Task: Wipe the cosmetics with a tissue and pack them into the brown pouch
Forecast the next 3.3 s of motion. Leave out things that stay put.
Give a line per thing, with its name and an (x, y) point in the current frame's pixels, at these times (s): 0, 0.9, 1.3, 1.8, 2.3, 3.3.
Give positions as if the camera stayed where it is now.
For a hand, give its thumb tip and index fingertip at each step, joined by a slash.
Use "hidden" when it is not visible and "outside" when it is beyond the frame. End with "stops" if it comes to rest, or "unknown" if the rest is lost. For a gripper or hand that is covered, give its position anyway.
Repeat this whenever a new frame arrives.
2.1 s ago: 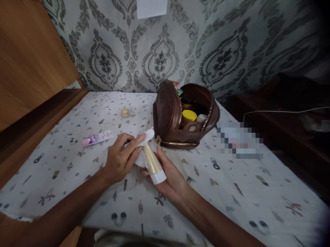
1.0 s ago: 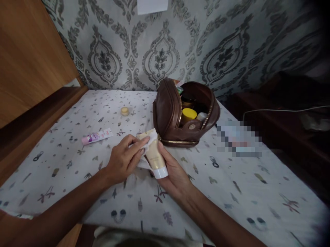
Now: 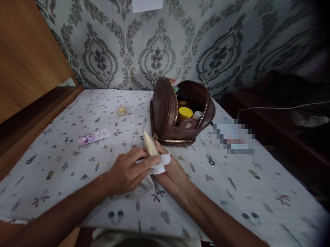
cream tube with white cap: (153, 152) (158, 145) (271, 93) (228, 71) (186, 102) (183, 107)
white tissue: (160, 163) (160, 172) (169, 158) (178, 127) hidden hidden
left hand: (149, 167)/(161, 156) (147, 173)/(160, 165) (169, 145)/(185, 135) (166, 120)/(179, 112) (162, 126)/(174, 117) (153, 148)/(155, 147)
right hand: (152, 140)/(150, 142) (163, 137)/(153, 139) (279, 81)/(258, 76) (222, 70)/(223, 65) (189, 100)/(186, 100) (183, 95)/(176, 92)

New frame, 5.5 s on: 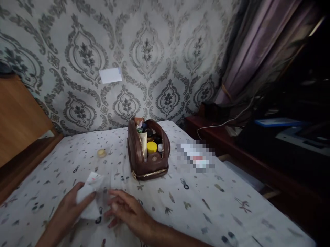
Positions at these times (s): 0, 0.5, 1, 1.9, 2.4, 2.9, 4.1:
pink and white tube: (92, 184) (120, 191) (122, 205) (121, 190) (130, 181) (126, 180) (111, 182)
white tissue: (89, 201) (109, 179) (110, 186) (108, 183) (121, 194) (120, 188) (105, 174)
left hand: (91, 189)/(90, 188) (113, 169)/(107, 186) (120, 180)/(116, 181) (112, 175)/(121, 176) (128, 195)/(122, 177) (122, 192)/(121, 171) (111, 174)/(107, 168)
right hand: (113, 206)/(106, 196) (109, 226)/(115, 175) (112, 203)/(108, 196) (123, 191)/(115, 184) (132, 185)/(121, 172) (116, 200)/(117, 178) (108, 196)/(109, 171)

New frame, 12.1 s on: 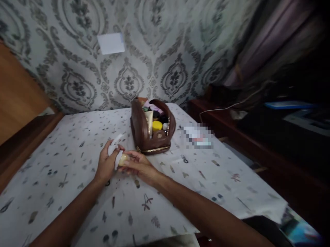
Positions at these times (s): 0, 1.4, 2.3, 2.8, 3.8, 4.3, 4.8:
small pale yellow jar: (122, 160) (123, 161) (119, 161) (123, 159) (121, 160) (119, 164) (117, 165)
white tissue: (115, 148) (117, 159) (114, 156) (122, 154) (118, 158) (121, 160) (115, 156)
left hand: (120, 147)/(117, 143) (120, 151)/(128, 151) (116, 147)/(119, 146) (132, 165)/(125, 144) (116, 150)/(118, 160) (125, 165)/(124, 163) (114, 154)/(120, 155)
right hand: (123, 163)/(121, 155) (125, 156)/(124, 156) (122, 161)/(120, 158) (126, 154)/(124, 155) (122, 160)/(123, 161) (122, 162)/(122, 162) (122, 166)/(123, 158)

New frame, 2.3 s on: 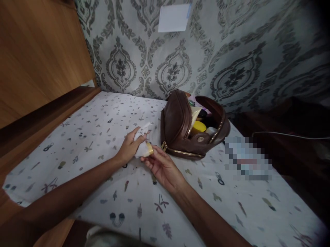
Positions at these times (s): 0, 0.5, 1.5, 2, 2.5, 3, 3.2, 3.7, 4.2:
small pale yellow jar: (148, 148) (154, 147) (153, 148) (150, 151) (148, 152) (151, 153) (149, 156) (184, 143) (206, 121)
white tissue: (142, 141) (153, 142) (148, 144) (152, 148) (146, 141) (152, 146) (157, 147) (149, 144) (157, 146)
left hand: (148, 133)/(149, 133) (160, 158)/(159, 133) (150, 136)/(146, 147) (157, 155)/(152, 152) (149, 138)/(150, 142) (155, 154)/(148, 152) (151, 146)/(146, 155) (140, 129)/(139, 140) (150, 142)/(142, 153)
right hand: (152, 149)/(148, 145) (158, 144)/(153, 144) (154, 148)/(151, 149) (155, 150)/(151, 151) (153, 154)/(153, 147) (157, 148)/(150, 151) (157, 154)/(148, 154) (185, 152)/(182, 134) (201, 122)/(207, 114)

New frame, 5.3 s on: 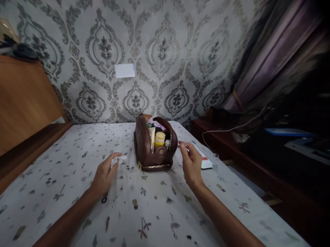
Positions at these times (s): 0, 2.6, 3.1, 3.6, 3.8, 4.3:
white tissue: (119, 161) (108, 157) stops
left hand: (118, 159)/(121, 155) (155, 116)/(153, 118) (154, 135)/(152, 133) (150, 135)/(150, 134) stops
right hand: (181, 144)/(178, 147) (160, 113)/(160, 115) (160, 129)/(153, 133) (149, 135)/(146, 133) (149, 134)/(146, 133) (153, 130)/(150, 128)

